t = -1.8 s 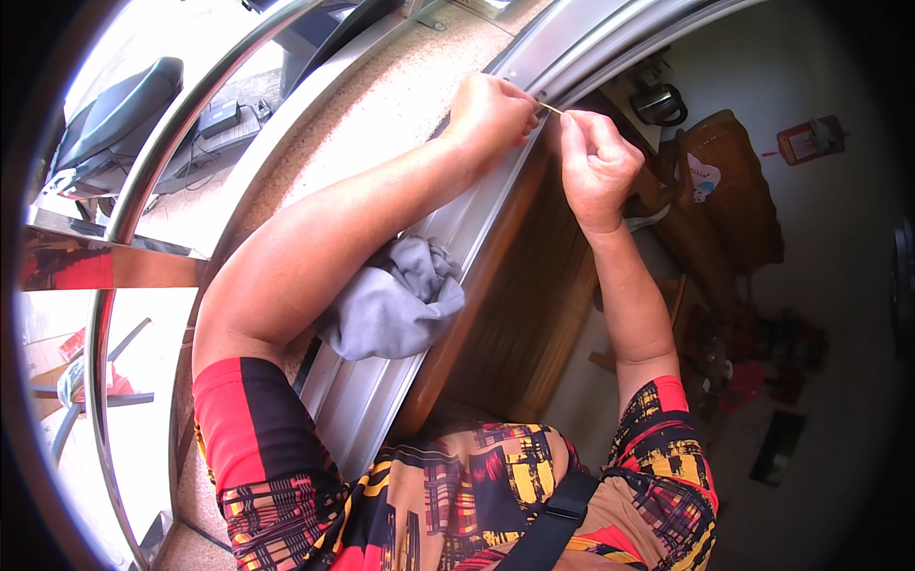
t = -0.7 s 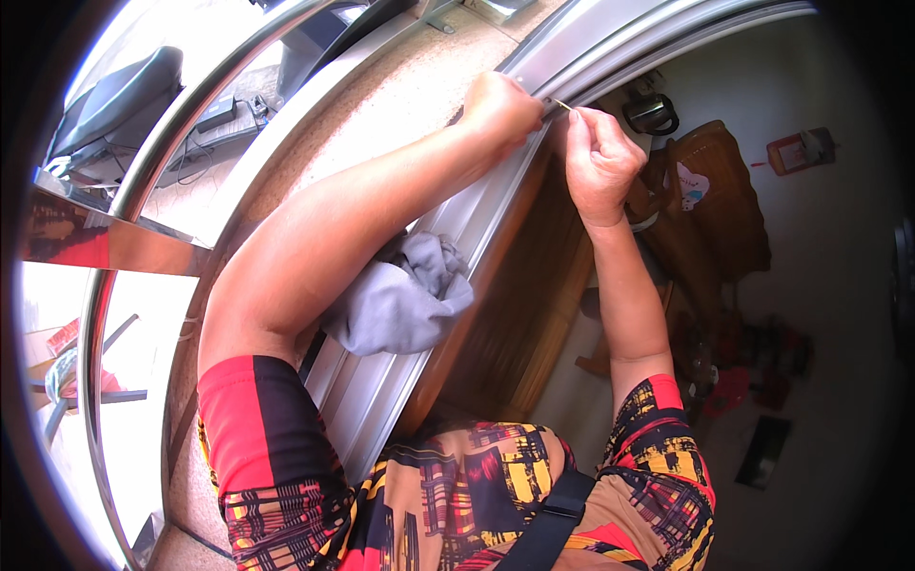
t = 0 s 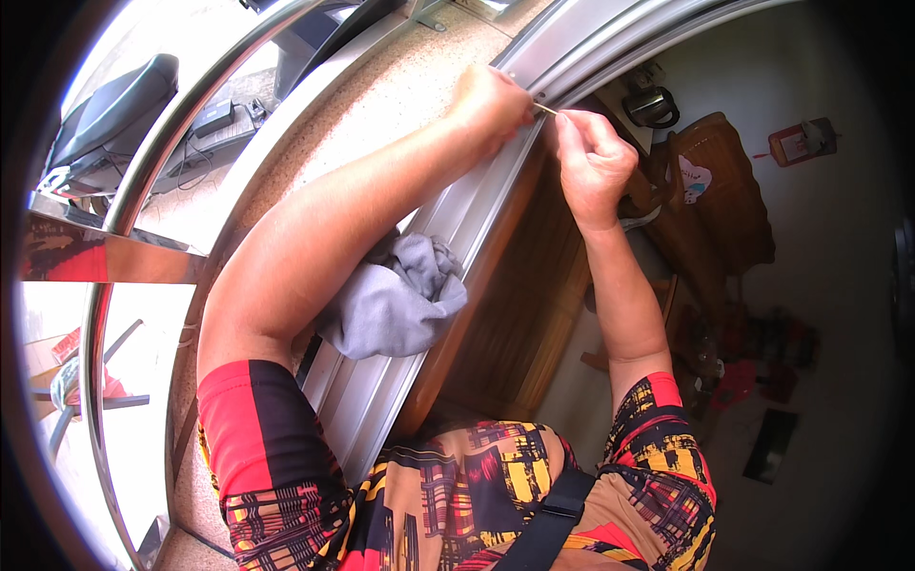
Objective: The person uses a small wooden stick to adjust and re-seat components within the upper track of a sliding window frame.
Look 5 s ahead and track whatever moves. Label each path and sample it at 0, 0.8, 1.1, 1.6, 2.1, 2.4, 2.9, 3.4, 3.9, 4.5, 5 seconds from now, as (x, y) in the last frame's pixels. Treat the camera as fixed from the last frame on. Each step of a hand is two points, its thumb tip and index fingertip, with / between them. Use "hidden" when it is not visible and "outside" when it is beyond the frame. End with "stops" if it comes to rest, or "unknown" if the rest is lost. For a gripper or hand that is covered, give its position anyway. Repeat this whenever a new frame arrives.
small wooden stick: (546, 108) (551, 102) (547, 105) (543, 111) (559, 108) (551, 102) (556, 102) (553, 105) (547, 120) (537, 125) (553, 127)
left hand: (529, 101)/(528, 111) (528, 106)/(527, 111) (528, 105)/(529, 112) (528, 101)/(523, 111) (527, 104)/(526, 109) (530, 104)/(529, 110) (531, 106)/(530, 112) (532, 102)/(529, 109) (528, 80)/(523, 97) (521, 98)/(518, 103) (515, 107)/(509, 114)
right hand: (560, 120)/(564, 117) (562, 111)/(567, 110) (559, 112)/(563, 113) (560, 118)/(558, 116) (575, 120)/(577, 119) (564, 111)/(567, 112) (568, 116)/(570, 112) (569, 121)/(569, 116) (559, 132)/(561, 126) (550, 138)/(553, 132) (567, 144)/(570, 141)

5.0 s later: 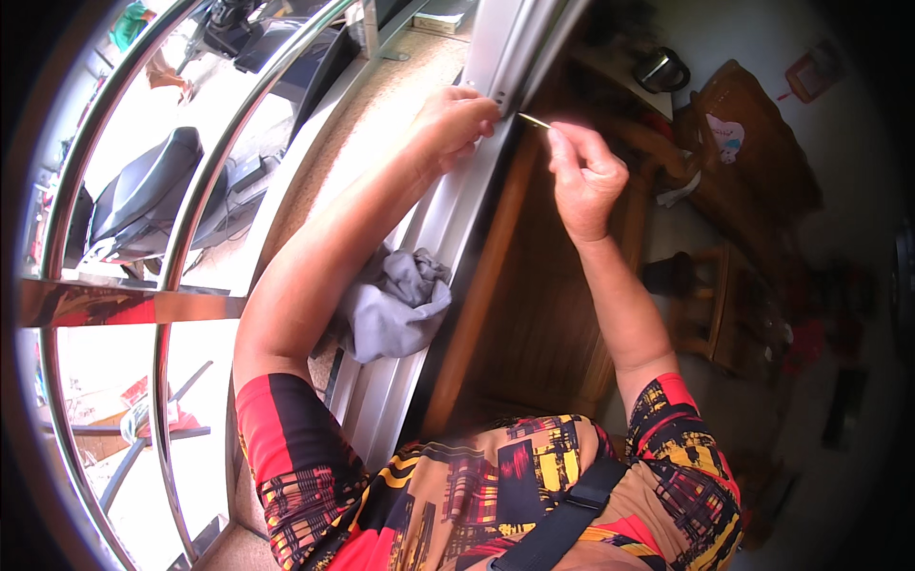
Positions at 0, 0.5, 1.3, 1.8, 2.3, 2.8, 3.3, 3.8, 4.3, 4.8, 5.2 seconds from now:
small wooden stick: (535, 121) (537, 126) (520, 94) (524, 90) (523, 90) (523, 89) (525, 89) (528, 89) (480, 118) (457, 129) (471, 114)
left hand: (496, 110)/(491, 120) (453, 131)/(456, 152) (453, 133)/(463, 140) (454, 133)/(464, 143) (455, 134)/(466, 144) (455, 132)/(467, 142) (458, 132)/(473, 139) (463, 131)/(477, 138) (466, 129)/(470, 132) (441, 137)/(444, 147) (456, 127)/(454, 137)
right hand: (553, 133)/(555, 131) (555, 134)/(555, 130) (531, 94)/(529, 91) (535, 84)/(539, 87) (521, 92)/(530, 95) (533, 81)/(538, 80) (527, 77)/(528, 79) (538, 76)/(540, 76) (483, 113)/(482, 108) outside outside

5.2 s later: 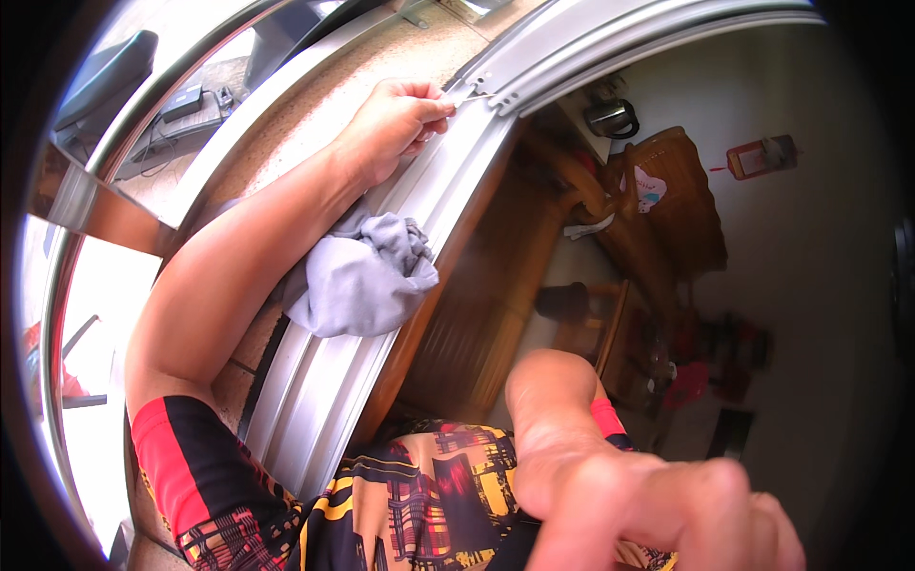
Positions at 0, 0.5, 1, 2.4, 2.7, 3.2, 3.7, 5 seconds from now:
small wooden stick: (476, 97) (485, 91) (484, 87) (499, 97) (492, 105) (489, 164) hidden (503, 111)
left hand: (453, 105)/(450, 114) (463, 97)/(458, 107) (465, 94)/(461, 103) (480, 101)/(478, 107) (477, 108)/(476, 117) (454, 93)/(459, 105) (428, 93)/(428, 111) (458, 93)/(458, 111)
right hand: (752, 543)/outside (779, 427)/(772, 425) (639, 203)/(541, 138) (535, 115)/(528, 102) (521, 94)/(503, 92) (516, 133)/(496, 132) (306, 570)/(293, 543) (520, 112)/(512, 97)

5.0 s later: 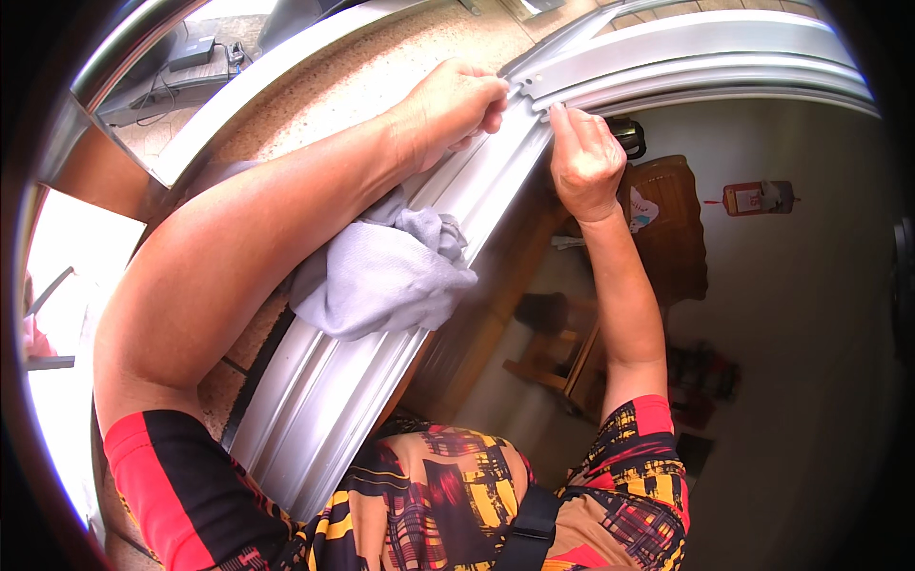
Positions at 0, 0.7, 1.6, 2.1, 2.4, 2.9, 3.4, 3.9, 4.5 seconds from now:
small wooden stick: (545, 118) (563, 111) (560, 112) (558, 112) (576, 106) (562, 106) (572, 110) (567, 106) hidden
right hand: (561, 123)/(557, 107) (570, 112)/(577, 112) (569, 114)/(573, 120) (565, 115)/(572, 121) (589, 102)/(596, 116) (564, 103)/(574, 113) (585, 107)/(594, 120) (574, 105)/(582, 112) (552, 112)/(564, 130)

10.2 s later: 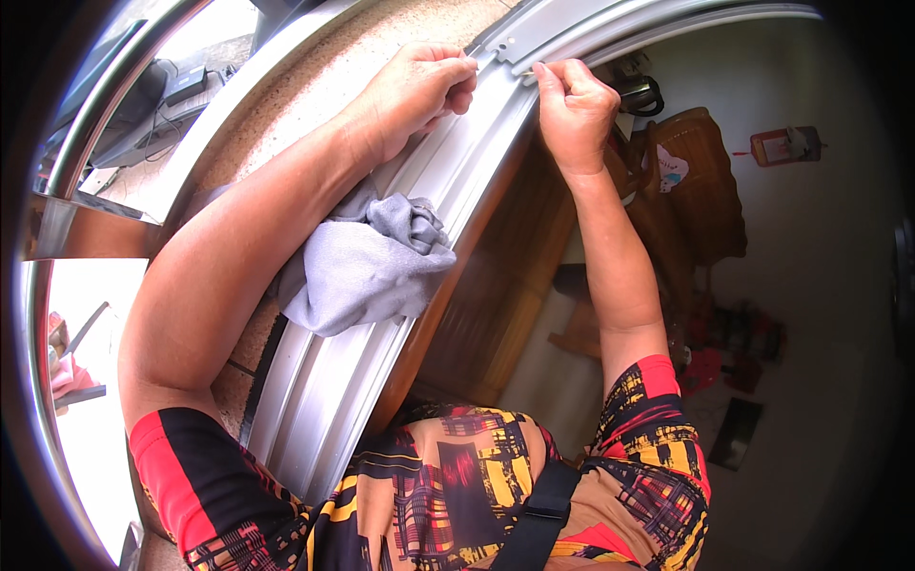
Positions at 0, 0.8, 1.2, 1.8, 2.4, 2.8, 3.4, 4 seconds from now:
small wooden stick: (528, 74) (531, 73) (533, 69) (536, 78) (542, 63) (542, 81) (541, 84) (533, 94)
right hand: (537, 67)/(547, 78) (539, 65)/(549, 76) (543, 63)/(553, 74) (554, 67)/(554, 79) (563, 55)/(564, 66) (557, 76)/(564, 84) (556, 73)/(564, 84) (548, 91)/(553, 97)

